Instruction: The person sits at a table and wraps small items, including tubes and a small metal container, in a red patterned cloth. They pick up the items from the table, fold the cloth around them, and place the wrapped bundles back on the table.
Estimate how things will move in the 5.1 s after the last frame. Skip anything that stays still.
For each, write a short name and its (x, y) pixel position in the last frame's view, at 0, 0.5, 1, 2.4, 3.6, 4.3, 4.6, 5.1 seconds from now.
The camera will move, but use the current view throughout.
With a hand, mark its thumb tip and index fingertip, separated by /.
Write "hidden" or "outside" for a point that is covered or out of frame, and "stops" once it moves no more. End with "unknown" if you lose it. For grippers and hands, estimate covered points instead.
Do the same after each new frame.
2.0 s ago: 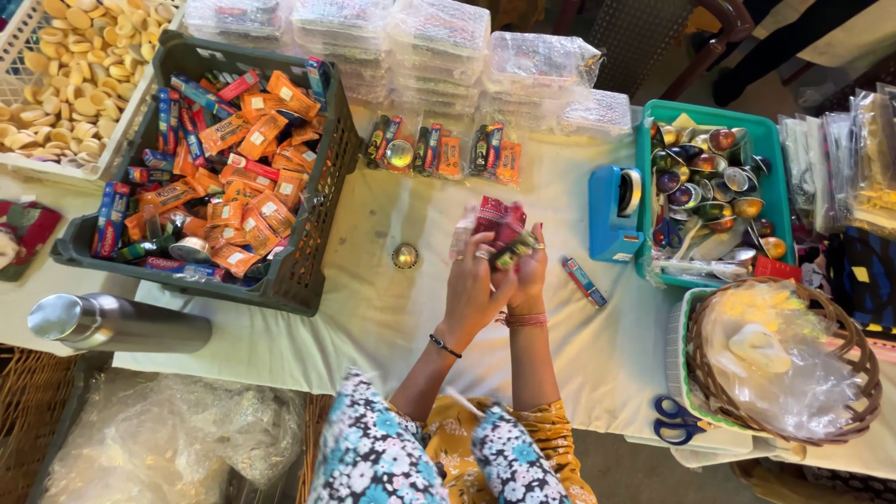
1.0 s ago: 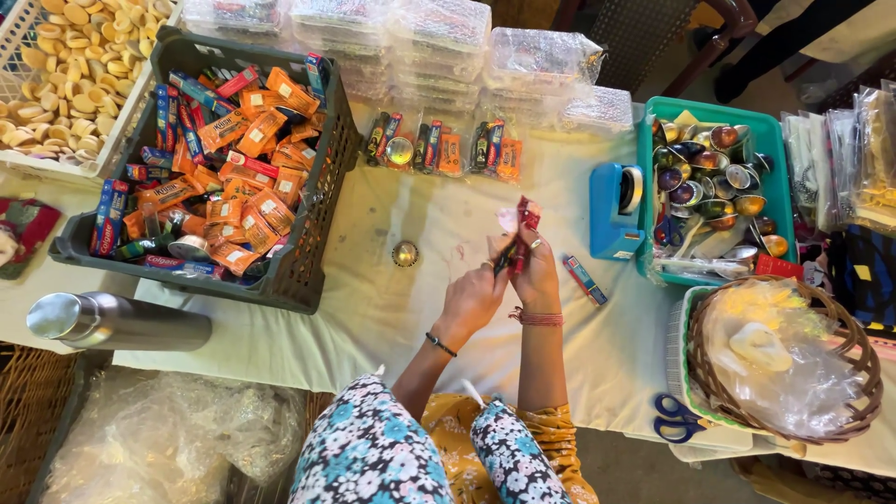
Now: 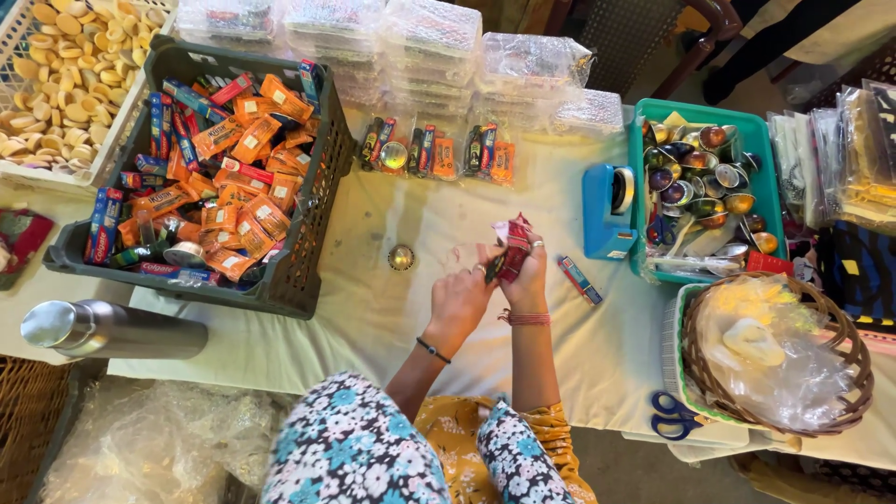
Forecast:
red patterned cloth: (517, 242) (523, 241) (515, 246) (519, 238) (523, 239) (500, 270) (519, 257) (512, 238)
small dark green tube: (496, 265) (502, 259) (498, 273) (499, 266) (506, 264) (485, 250) (498, 276) (498, 252)
left hand: (493, 281)/(475, 279) (512, 269)/(489, 283) (502, 283)/(485, 283) (504, 275)/(487, 284) (524, 278)/(500, 295) (481, 262)/(487, 231) (495, 285)/(491, 264) (503, 267)/(492, 250)
right hand: (530, 232)/(515, 224) (531, 227)/(522, 236) (524, 228)/(515, 228) (531, 228)/(518, 226) (528, 234)/(514, 233) (500, 246)/(490, 262) (530, 233)/(522, 242) (525, 227)/(509, 230)

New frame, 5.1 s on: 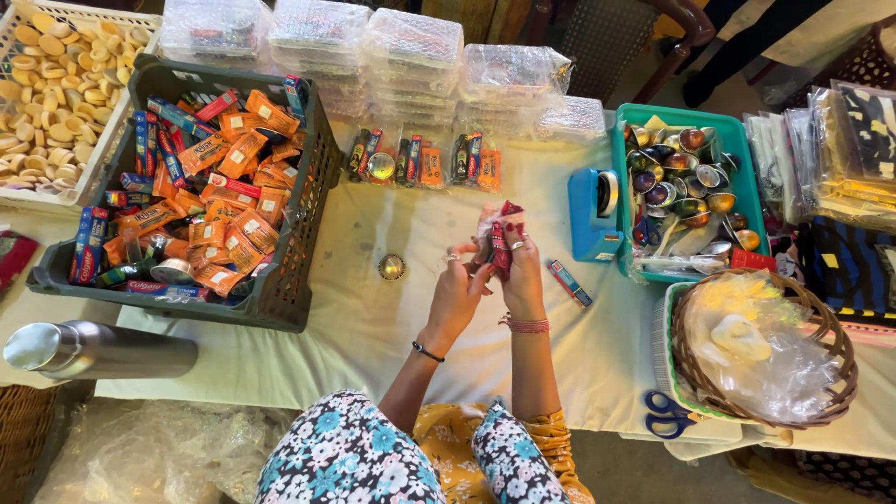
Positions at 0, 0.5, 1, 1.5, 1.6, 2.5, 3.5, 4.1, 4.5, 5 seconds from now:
red patterned cloth: (500, 238) (503, 239) (476, 270) (516, 237) (518, 236) (498, 233) (495, 248) (538, 257) (518, 255) (517, 250)
small dark green tube: (486, 252) (500, 229) (452, 240) (495, 267) (494, 265) (482, 254) (483, 272) (510, 287) (496, 252) (493, 279)
left hand: (492, 267)/(480, 250) (500, 274)/(461, 232) (492, 291)/(451, 222) (502, 291)/(490, 269) (500, 289)/(488, 267) (485, 271)/(474, 263) (499, 295)/(478, 290) (506, 306)/(496, 317) (482, 271)/(481, 259) (498, 301)/(475, 282)
right hand: (512, 226)/(496, 230) (516, 237)/(496, 230) (470, 260)/(465, 264) (531, 220)/(524, 223) (530, 221)/(528, 227) (509, 228)/(492, 220) (505, 229)/(490, 234) (544, 231)/(538, 239) (540, 230)/(519, 225) (528, 229)/(519, 227)

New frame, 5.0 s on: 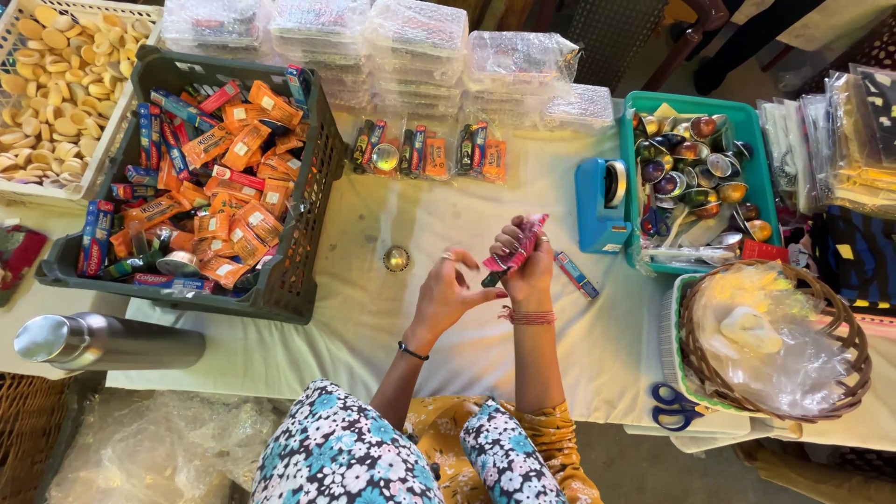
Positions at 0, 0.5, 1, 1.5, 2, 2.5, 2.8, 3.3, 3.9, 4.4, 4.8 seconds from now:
red patterned cloth: (521, 245) (455, 249) (485, 260) (523, 239) (478, 230) (502, 240) (473, 238) (507, 238) (516, 239) (460, 253) (487, 267)
small dark green tube: (497, 274) (462, 201) (457, 248) (495, 278) (495, 208) (494, 210) (493, 211) (482, 278) (496, 275) (458, 217) (459, 245)
left hand: (502, 297)/(478, 278) (472, 269)/(410, 223) (477, 283)/(466, 232) (497, 285)/(493, 266) (478, 260)/(473, 248) (478, 278)/(485, 261) (481, 269)/(477, 259) (489, 284)/(486, 267) (498, 292)/(491, 268) (479, 270)/(414, 216) (484, 289)/(476, 241)
right hand: (532, 224)/(523, 222) (467, 236)/(450, 231) (490, 237)/(478, 242) (553, 217)/(536, 214) (490, 227)/(479, 225) (534, 217)/(508, 218) (489, 222)/(480, 214) (538, 220)/(525, 209) (536, 218)/(519, 222) (467, 247)/(459, 235) (486, 255)/(481, 249)

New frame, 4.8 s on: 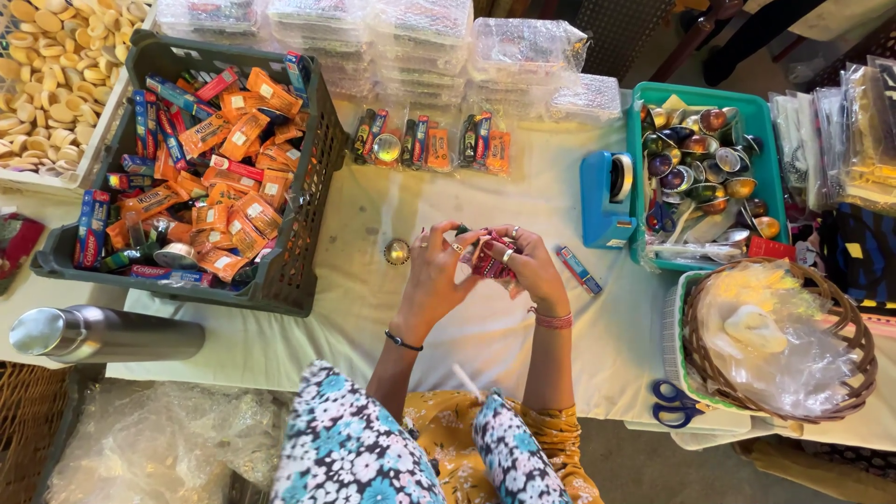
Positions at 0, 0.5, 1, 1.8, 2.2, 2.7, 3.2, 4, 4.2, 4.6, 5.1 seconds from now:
red patterned cloth: (491, 258) (514, 227) (491, 211) (556, 247) (503, 230) (454, 215) (472, 217) (474, 205) (476, 214) (469, 234) (477, 223)
small dark green tube: (463, 235) (495, 267) (481, 238) (529, 266) stops
small round metal container: (396, 252) (396, 252) (396, 252) (393, 250) (437, 223) hidden hidden hidden (456, 210) (456, 214) (470, 225)
left hand: (489, 280)/(481, 232) (492, 279)/(484, 259) (508, 260)/(489, 275) (411, 268)/(394, 238) (448, 227)/(439, 213) (453, 222)/(455, 205) (461, 225)/(459, 220) (457, 235)/(463, 216) (447, 225)/(449, 206) (445, 226)/(455, 207) (456, 233)/(465, 214)
right hand: (491, 246)/(486, 239) (536, 211)/(528, 216) (506, 219)/(489, 218) (566, 256)/(566, 251) (522, 223)/(506, 223) (461, 234)/(461, 204) (465, 239)/(472, 201) (459, 259)/(468, 206) (465, 265)/(466, 219) (469, 261)/(473, 214) (479, 248)/(481, 198)

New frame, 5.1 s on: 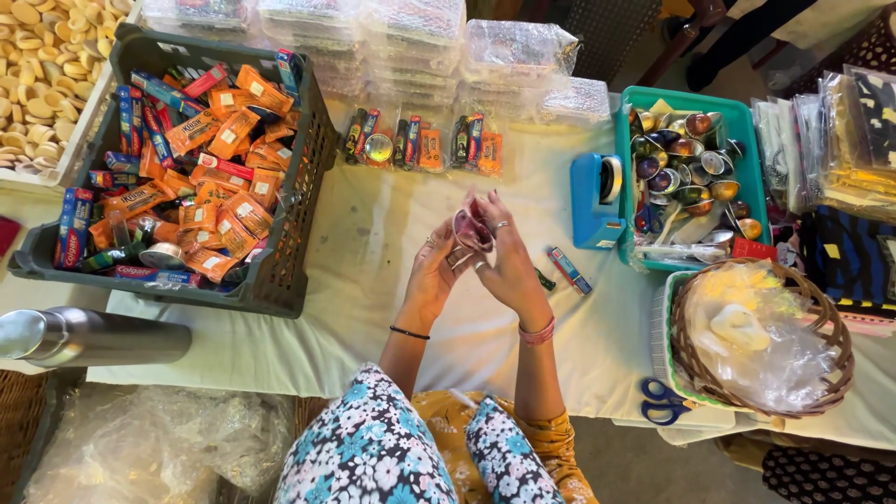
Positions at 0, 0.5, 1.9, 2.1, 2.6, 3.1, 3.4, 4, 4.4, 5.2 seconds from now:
left hand: (449, 236)/(458, 217) (437, 230)/(450, 219) (456, 242)/(459, 221) (459, 241)/(463, 219) (469, 245)/(471, 221) (468, 242)/(469, 224) (460, 248)/(460, 228) (454, 238)/(447, 224) (455, 236)/(442, 213) (465, 242)/(463, 226)
right hand: (473, 252)/(476, 201) (492, 242)/(473, 220) (473, 235)/(475, 228) (492, 219)/(493, 211) (489, 224)/(482, 216) (490, 219)/(486, 201) (498, 214)/(492, 205) (479, 228)/(480, 210) (481, 228)/(484, 211) (479, 236)/(477, 223)

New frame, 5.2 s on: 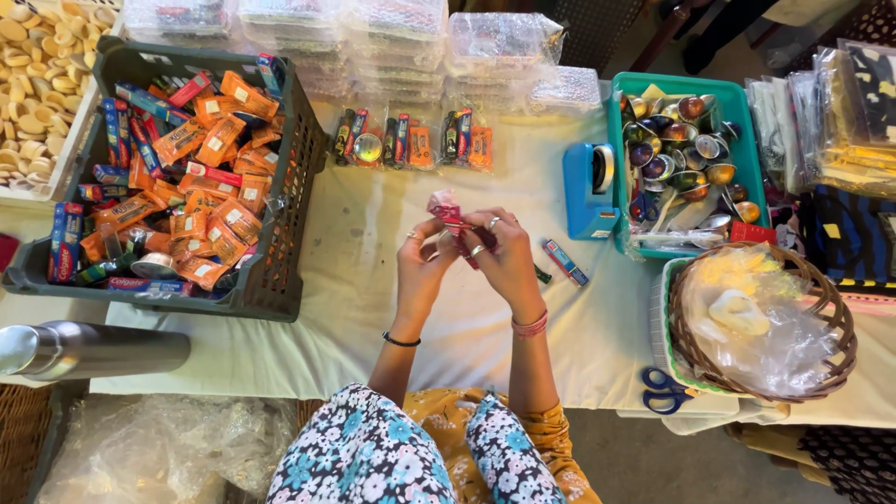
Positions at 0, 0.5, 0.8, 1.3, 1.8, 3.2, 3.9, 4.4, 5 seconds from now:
red patterned cloth: (454, 224) (465, 226) (448, 230) (466, 232) (450, 224) (446, 265) (441, 274) (438, 253) (437, 255)
small round metal container: (442, 235) (445, 233) (440, 245) (445, 238) (441, 243) (435, 243) hidden hidden (420, 239)
left hand: (457, 241)/(455, 224) (455, 242)/(432, 223) (459, 250)/(444, 216) (457, 248)/(436, 218) (458, 245)/(441, 220) (410, 226)/(452, 215) (441, 247)/(458, 237) (419, 238)/(444, 238) (404, 227)/(438, 218)
right hand: (469, 234)/(467, 220) (476, 237)/(471, 223) (466, 239)/(460, 225) (476, 240)/(471, 227) (474, 239)/(467, 224) (458, 234)/(464, 228) (440, 249)/(441, 244) (447, 241)/(443, 225) (447, 242)/(439, 222)

